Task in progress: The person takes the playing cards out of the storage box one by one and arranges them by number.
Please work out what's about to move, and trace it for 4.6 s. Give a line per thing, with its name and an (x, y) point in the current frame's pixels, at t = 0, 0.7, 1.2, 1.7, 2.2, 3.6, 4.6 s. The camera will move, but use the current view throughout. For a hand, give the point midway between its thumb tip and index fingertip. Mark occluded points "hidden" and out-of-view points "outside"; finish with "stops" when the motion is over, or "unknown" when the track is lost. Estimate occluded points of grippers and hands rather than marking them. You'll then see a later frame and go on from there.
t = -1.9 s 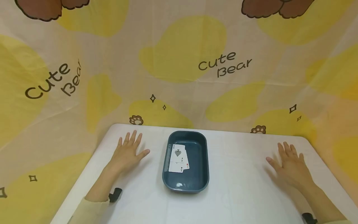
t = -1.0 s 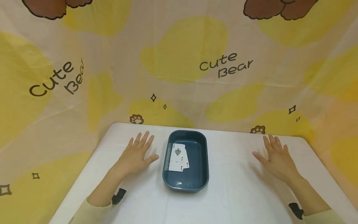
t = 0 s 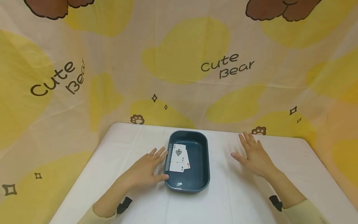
right hand: (234, 144) (214, 142) (196, 142) (182, 145) (177, 145) (175, 155) (175, 154)

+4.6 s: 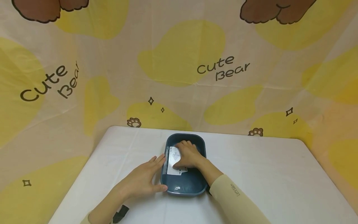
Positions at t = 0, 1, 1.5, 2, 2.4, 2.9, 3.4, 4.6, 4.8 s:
ace of spades playing card: (176, 156) (175, 157) (175, 155) (177, 152) (181, 149) (190, 145) (204, 142) (218, 151) (219, 153)
right hand: (172, 157) (172, 158) (171, 157) (173, 153) (177, 150) (187, 146) (200, 144) (215, 152) (216, 154)

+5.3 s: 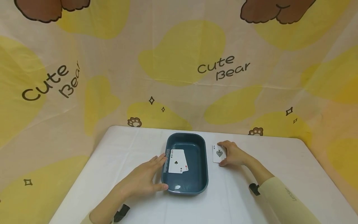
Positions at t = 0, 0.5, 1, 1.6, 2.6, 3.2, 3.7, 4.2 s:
right hand: (216, 155) (216, 155) (216, 156) (216, 156) (214, 143) (202, 144) (187, 148) (178, 154)

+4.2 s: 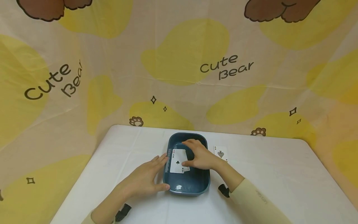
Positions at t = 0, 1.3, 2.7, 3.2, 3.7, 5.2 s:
ace of clubs playing card: (178, 162) (177, 162) (177, 160) (179, 157) (182, 153) (212, 146)
right hand: (180, 153) (174, 164) (174, 161) (175, 157) (179, 154) (209, 146)

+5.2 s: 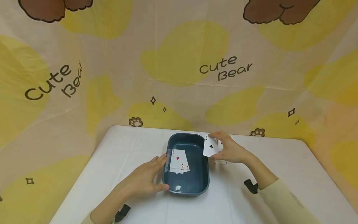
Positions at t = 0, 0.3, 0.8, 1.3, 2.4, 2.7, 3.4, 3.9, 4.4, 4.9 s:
ace of clubs playing card: (211, 147) (218, 147) (230, 148) (236, 152) (237, 156) stops
right hand: (208, 147) (215, 147) (226, 148) (232, 152) (234, 158) (235, 158) (235, 158) (235, 153) (234, 148) (229, 147)

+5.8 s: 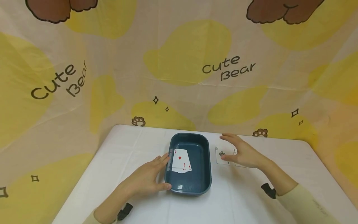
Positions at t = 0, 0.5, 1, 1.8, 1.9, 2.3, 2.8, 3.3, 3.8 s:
right hand: (219, 147) (204, 148) (188, 152) (177, 155) (177, 156) (176, 159) stops

